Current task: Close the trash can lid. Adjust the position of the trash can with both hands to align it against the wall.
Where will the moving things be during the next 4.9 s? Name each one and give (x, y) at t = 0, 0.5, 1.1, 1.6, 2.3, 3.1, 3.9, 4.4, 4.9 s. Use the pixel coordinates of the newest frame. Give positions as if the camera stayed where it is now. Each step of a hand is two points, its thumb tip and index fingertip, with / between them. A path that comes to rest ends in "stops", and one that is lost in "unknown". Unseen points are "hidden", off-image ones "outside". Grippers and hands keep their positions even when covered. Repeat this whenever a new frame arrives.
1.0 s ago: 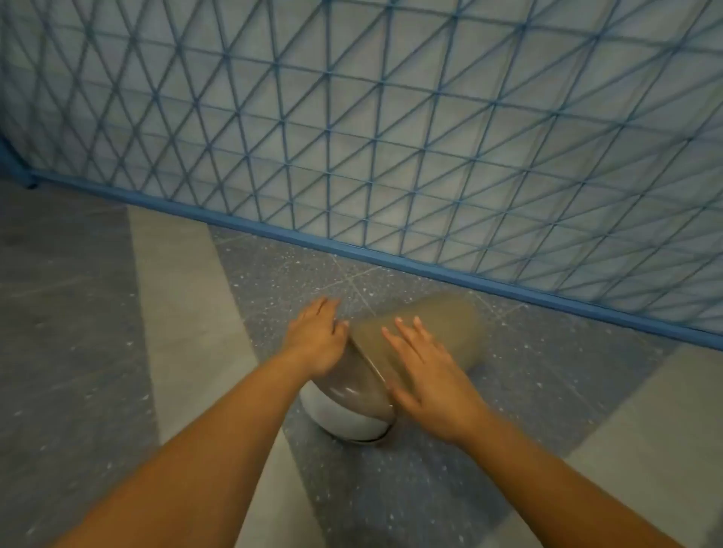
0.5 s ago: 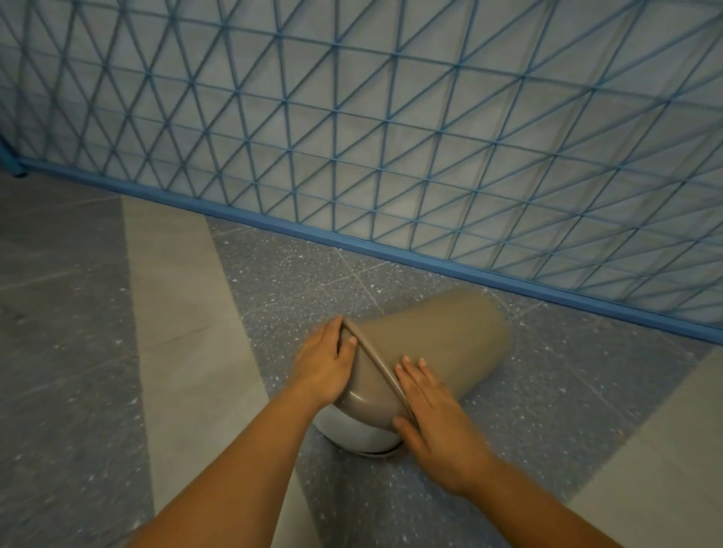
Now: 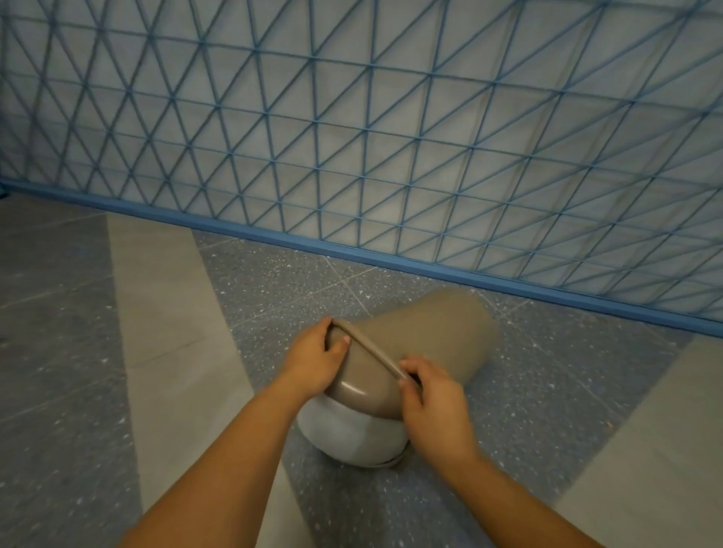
brown trash can with white swing lid: (393, 371) (401, 338) (402, 339) (403, 341) (433, 347) (473, 287) (470, 259) stops
left hand: (344, 336)/(330, 315) (390, 256)/(380, 229) (337, 253)/(334, 234) (327, 330)/(341, 327) (353, 347)/(363, 337) (419, 279)/(424, 270) (418, 241)/(420, 242) (418, 247)/(418, 248) (417, 241)/(418, 242)
right hand: (404, 380)/(395, 365) (477, 345)/(460, 349) (482, 342)/(475, 329) (487, 347)/(476, 336) (512, 395)/(504, 359) (545, 304)/(546, 296) (533, 275)/(534, 271) stops

